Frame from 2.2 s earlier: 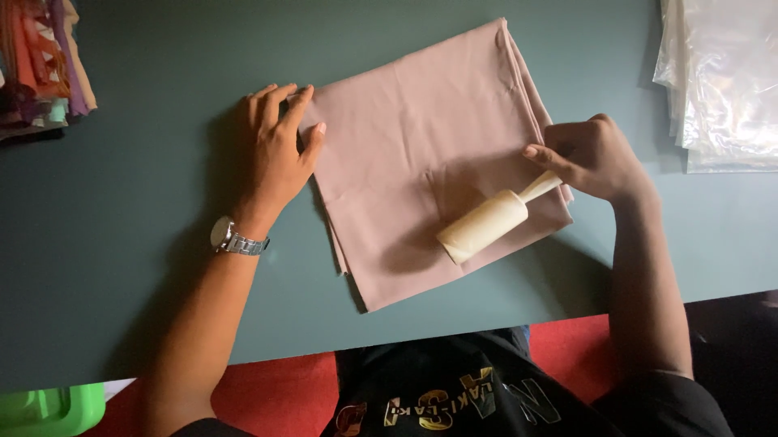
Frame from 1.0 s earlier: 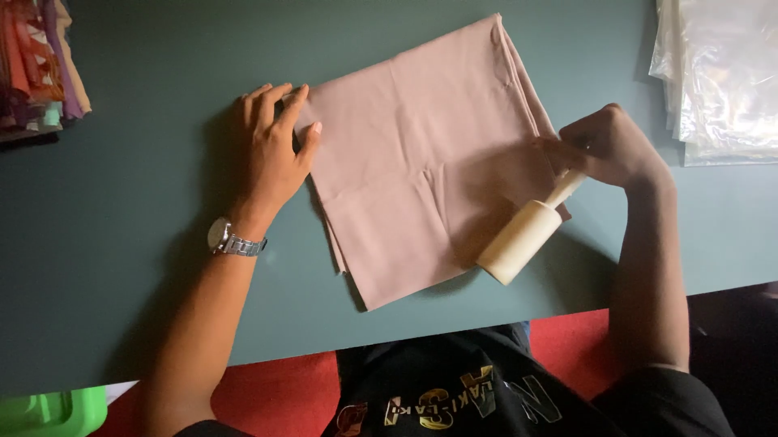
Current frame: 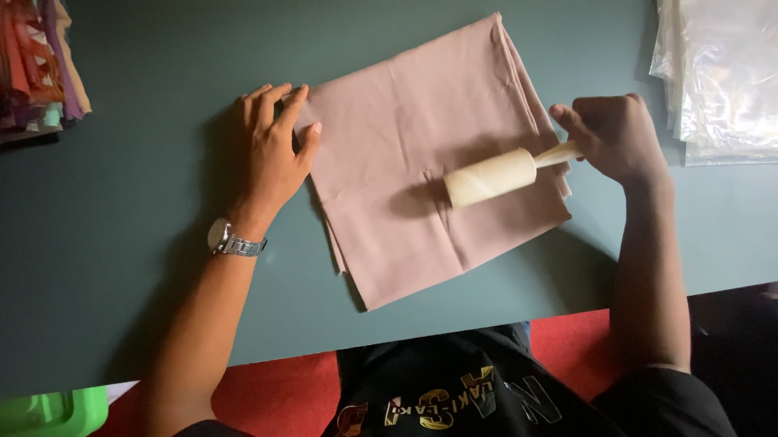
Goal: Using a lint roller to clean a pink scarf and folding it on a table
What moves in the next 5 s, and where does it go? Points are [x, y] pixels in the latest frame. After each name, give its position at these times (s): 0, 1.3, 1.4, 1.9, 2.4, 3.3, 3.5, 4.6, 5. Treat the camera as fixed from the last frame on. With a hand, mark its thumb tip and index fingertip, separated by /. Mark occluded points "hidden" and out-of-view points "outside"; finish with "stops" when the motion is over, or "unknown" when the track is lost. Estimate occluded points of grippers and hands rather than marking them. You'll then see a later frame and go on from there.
cream lint roller: [507, 171] [507, 141] [508, 156] [508, 135] [497, 136] [537, 44] [515, 71] [500, 55] [550, 30]
left hand: [313, 123]/[305, 88] [313, 123]/[306, 88] [313, 123]/[306, 89] [313, 123]/[305, 89] [313, 123]/[306, 89] [314, 123]/[306, 88] [314, 123]/[305, 87] [327, 130]/[311, 83] [328, 131]/[336, 100]
right hand: [553, 106]/[591, 149] [560, 93]/[581, 147] [555, 104]/[583, 148] [569, 85]/[575, 128] [549, 106]/[559, 122] [574, 78]/[589, 74] [560, 89]/[571, 87] [552, 105]/[553, 89] [573, 84]/[578, 75]

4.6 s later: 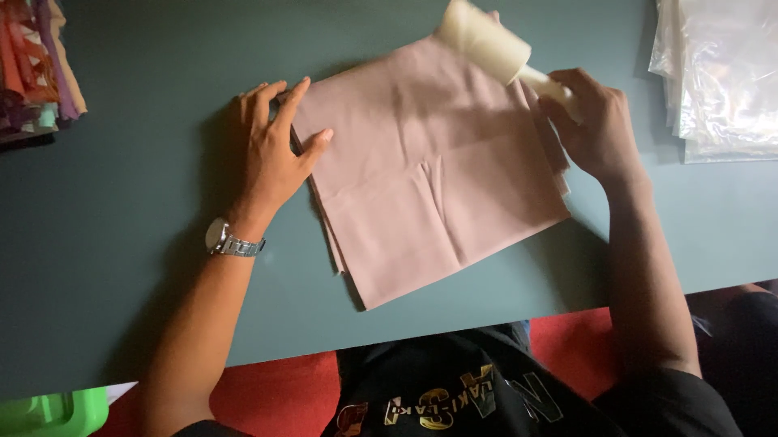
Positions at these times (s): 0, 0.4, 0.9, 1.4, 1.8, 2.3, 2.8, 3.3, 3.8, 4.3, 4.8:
cream lint roller: [498, 52] [549, 27] [520, 35] [371, 139] [464, 56] [443, 92] [532, 28] [402, 137] [402, 227] [408, 252] [413, 235]
left hand: [325, 129]/[308, 82] [326, 130]/[333, 98] [332, 138]/[325, 88] [333, 140]/[313, 81] [332, 141]/[315, 83] [336, 142]/[317, 86] [332, 139]/[316, 84] [327, 137]/[303, 73] [317, 129]/[317, 98] [327, 128]/[311, 79] [346, 154]/[334, 94]
right hand: [551, 102]/[551, 87] [572, 81]/[576, 72] [550, 92]/[550, 85] [455, 184]/[425, 141] [509, 123]/[497, 93] [500, 127]/[494, 99] [558, 88]/[559, 69] [474, 166]/[443, 147] [451, 200]/[449, 199] [462, 196]/[467, 205] [472, 181]/[471, 193]

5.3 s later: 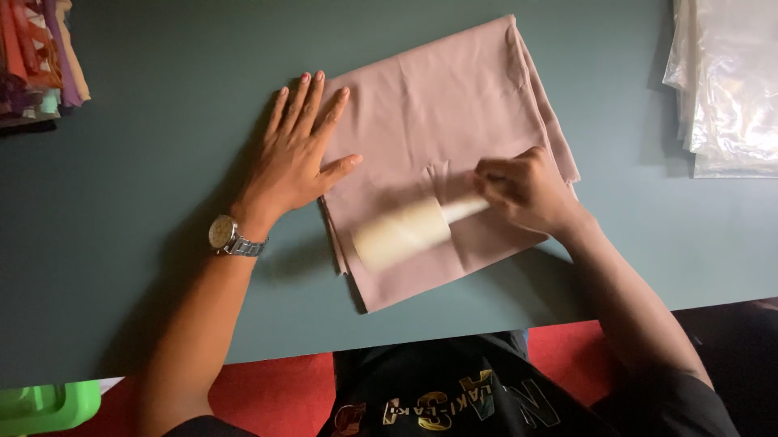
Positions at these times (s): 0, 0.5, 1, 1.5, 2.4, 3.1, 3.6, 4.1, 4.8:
cream lint roller: [418, 226] [419, 191] [417, 212] [452, 133] [601, 48] [675, 59] stops
pink scarf: [438, 163] [438, 163] [438, 163] [438, 163] [438, 163] [451, 161] [435, 196] stops
left hand: [356, 157]/[344, 92] [358, 158]/[344, 91] [357, 158]/[344, 92] [358, 159]/[344, 92] [340, 134]/[331, 86] [429, 215]/[436, 141] [431, 259]/[420, 188] [427, 86]/[408, 54] [418, 80]/[436, 66]
right hand: [485, 181]/[482, 195] [488, 165]/[491, 182] [485, 176]/[500, 195] [530, 135]/[510, 138] [603, 109]/[615, 127] [459, 245]/[490, 180] [498, 268]/[530, 206] [535, 223]/[559, 222] [531, 193]/[555, 176]

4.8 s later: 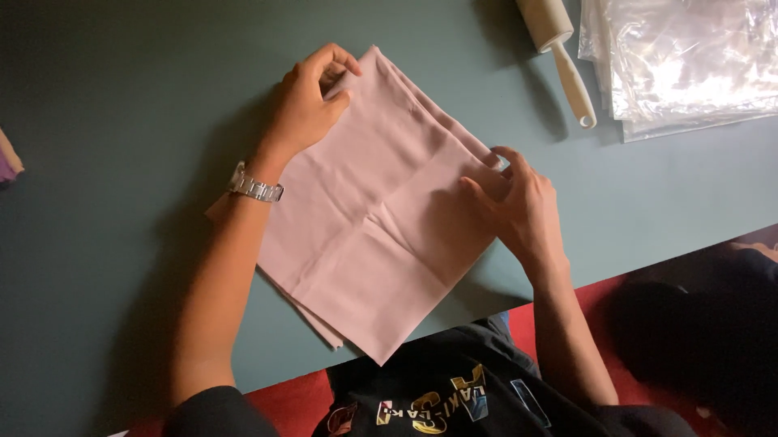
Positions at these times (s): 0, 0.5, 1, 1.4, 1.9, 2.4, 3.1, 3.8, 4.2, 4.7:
left hand: [340, 95]/[354, 79] [340, 86]/[361, 80] [335, 83]/[354, 73] [340, 92]/[349, 77] [332, 101]/[364, 90] [325, 96]/[354, 75] [325, 88]/[330, 89] [362, 66]/[387, 51] [354, 85]/[393, 62] [386, 109]/[388, 60]
right hand: [469, 185]/[490, 165] [486, 195]/[484, 178] [503, 224]/[520, 156] [474, 222]/[469, 205] [467, 217]/[470, 203] [461, 222]/[473, 199] [480, 218]/[476, 219] [493, 223]/[485, 202] [495, 224]/[486, 204] [488, 222]/[483, 190]

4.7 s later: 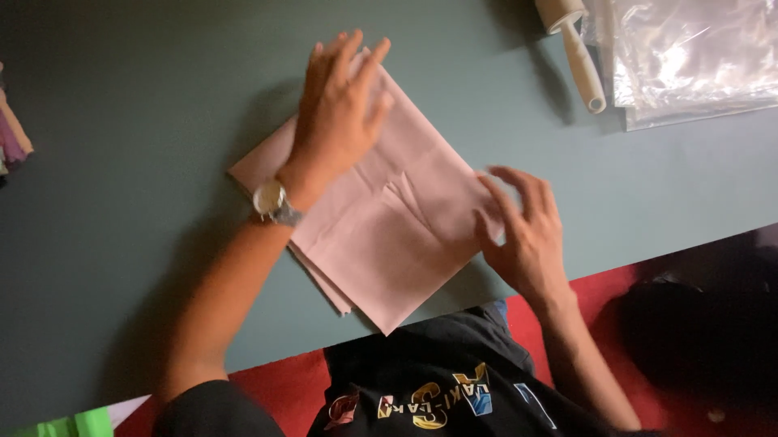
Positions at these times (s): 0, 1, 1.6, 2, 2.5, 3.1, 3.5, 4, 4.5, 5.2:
cream lint roller: [568, 29] [568, 29] [568, 29] [560, 4] [470, 32] [439, 104] [462, 230] [461, 217] [461, 221] [469, 180]
pink scarf: [374, 194] [352, 193] [345, 180] [343, 172] stops
left hand: [381, 93]/[382, 43] [429, 128]/[412, 59] [415, 135]/[401, 56] [405, 139]/[390, 65] [408, 144]/[377, 53] [371, 103]/[377, 55] stops
right hand: [481, 209]/[476, 175] [375, 264]/[391, 203] [478, 90]/[496, 51] [566, 65]/[566, 6] [522, 59]/[504, 27] [491, 110]/[468, 101] [518, 200]/[486, 206] [518, 194]/[487, 195] [507, 190]/[488, 192] [522, 170]/[497, 164]

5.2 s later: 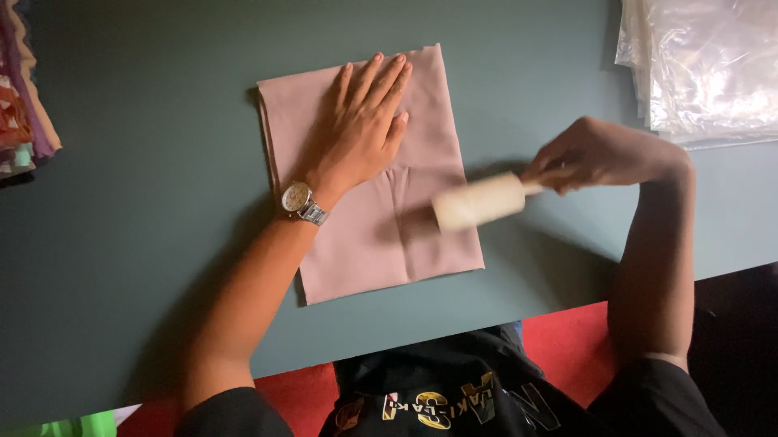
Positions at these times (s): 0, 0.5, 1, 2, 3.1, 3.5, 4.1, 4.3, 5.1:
cream lint roller: [496, 197] [495, 71] [471, 210] [461, 238] [498, 249] [502, 242] [485, 78] [492, 66] [433, 126]
left hand: [403, 114]/[410, 67] [406, 113]/[408, 68] [397, 110]/[409, 68] [397, 109]/[408, 68] [397, 107]/[409, 67] [397, 108]/[409, 67] [386, 105]/[399, 54] [389, 106]/[403, 60] [358, 93]/[374, 80]
right hand: [551, 190]/[526, 183] [536, 94]/[529, 82] [533, 197]/[506, 201] [523, 211]/[491, 216] [549, 219]/[524, 219] [551, 216]/[530, 216] [530, 96]/[521, 83] [536, 85]/[524, 76] [495, 154]/[469, 134]

